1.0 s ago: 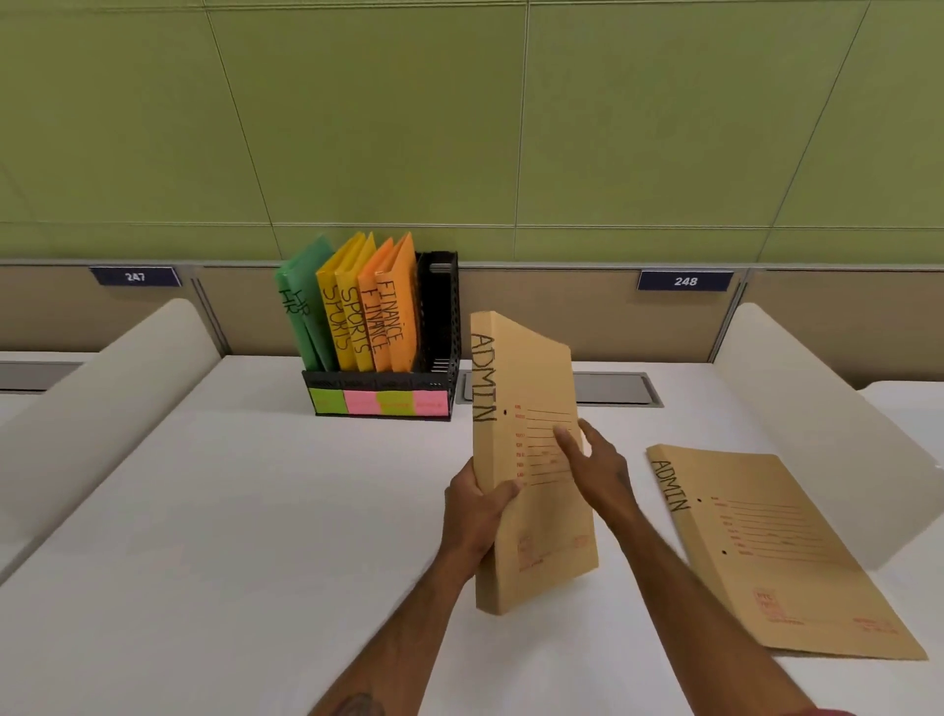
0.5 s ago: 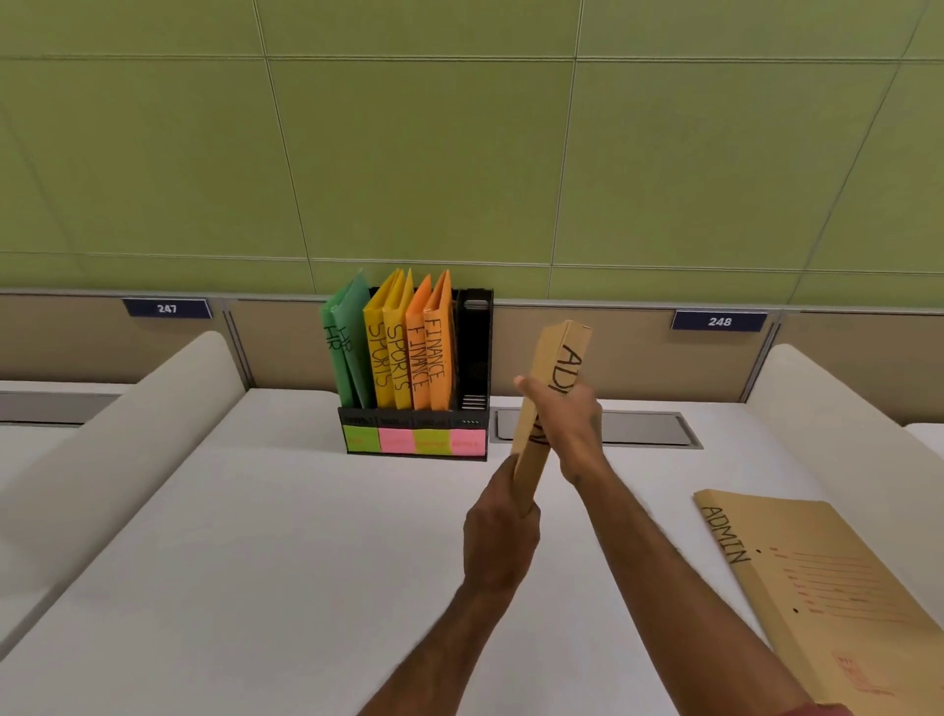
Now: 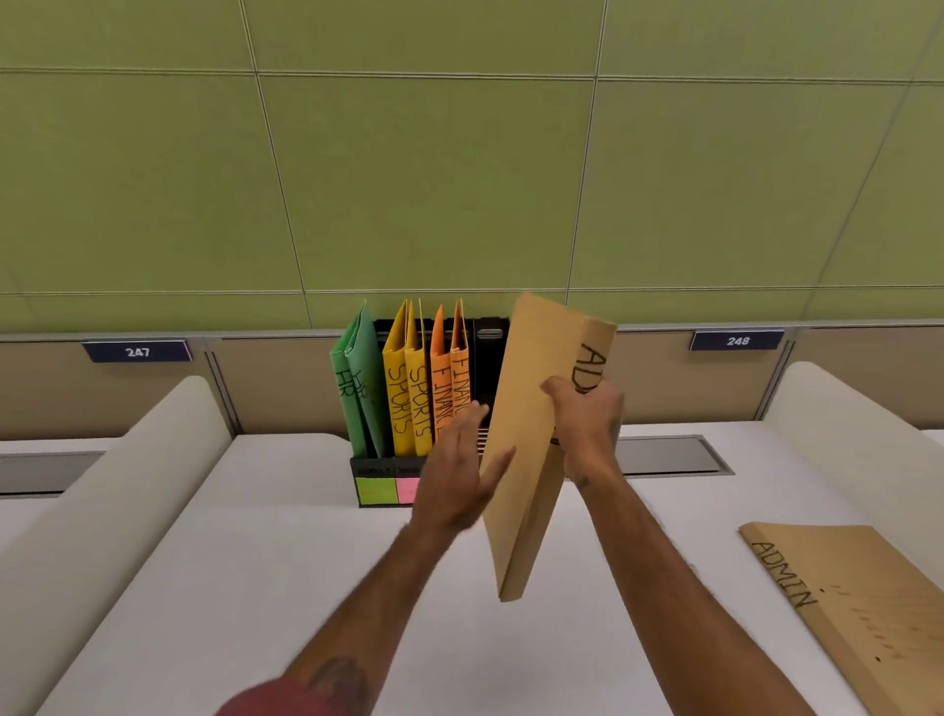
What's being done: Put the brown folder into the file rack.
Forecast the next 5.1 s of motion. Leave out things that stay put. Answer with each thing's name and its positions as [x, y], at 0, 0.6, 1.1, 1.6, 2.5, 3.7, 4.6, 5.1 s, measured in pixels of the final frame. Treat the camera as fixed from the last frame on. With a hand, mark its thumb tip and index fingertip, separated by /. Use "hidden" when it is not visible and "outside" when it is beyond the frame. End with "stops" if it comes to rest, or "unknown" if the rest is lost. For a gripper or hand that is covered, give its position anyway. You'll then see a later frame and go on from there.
brown ADMIN folder: [537, 435] [517, 304] [498, 340] [492, 366] [484, 383] stops
brown ADMIN folder: [863, 620] [863, 620] [863, 620] [863, 620] [863, 620] [863, 620] [863, 620] [791, 660]
left hand: [513, 445]/[483, 401] [462, 391]/[458, 333] [448, 392]/[450, 342] [445, 394]/[449, 344] [443, 437]/[424, 385] [675, 633]/[623, 562] [851, 643]/[791, 576] [905, 648]/[818, 601]
right hand: [549, 380]/[559, 373] [509, 301]/[515, 297] [486, 335]/[493, 337] [468, 353]/[478, 359] [482, 423]/[501, 412] [731, 649]/[728, 596] [909, 645]/[918, 612] outside

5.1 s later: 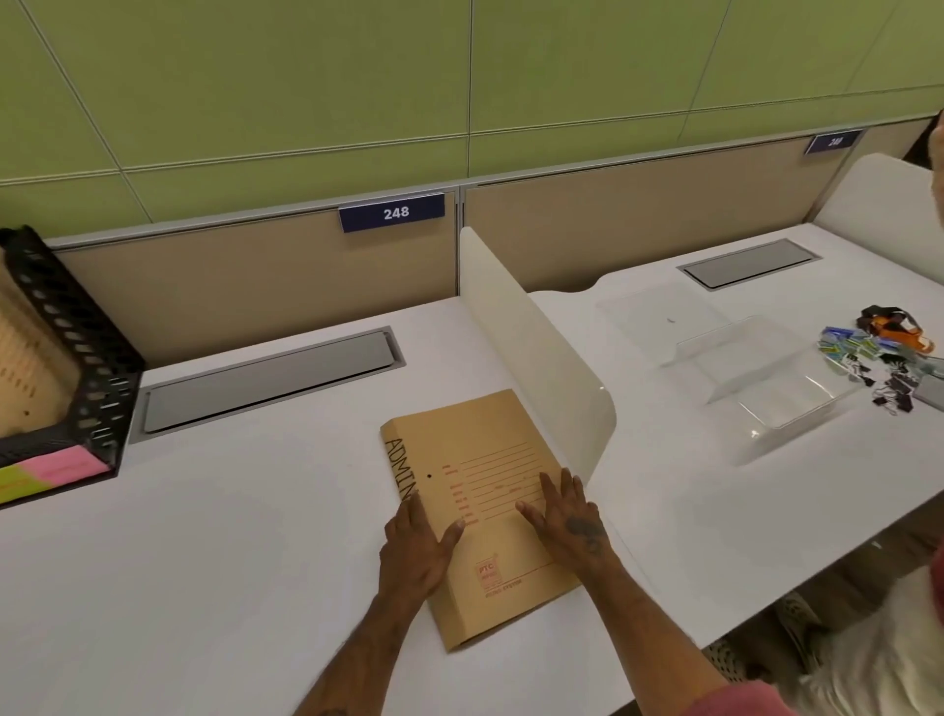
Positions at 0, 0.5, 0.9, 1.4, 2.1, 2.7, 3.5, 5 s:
brown ADMIN folder: [484, 509] [485, 509] [471, 503] [380, 493] [198, 448] [157, 352] [70, 234] [132, 312]
left hand: [461, 521]/[412, 492] [465, 503]/[440, 497] [421, 525]/[390, 499] [229, 574]/[233, 542] [9, 597]/outside outside outside outside
right hand: [522, 500]/[547, 470] [531, 492]/[551, 476] [499, 493]/[525, 482] [377, 490]/[392, 484] outside/[36, 445] outside outside outside

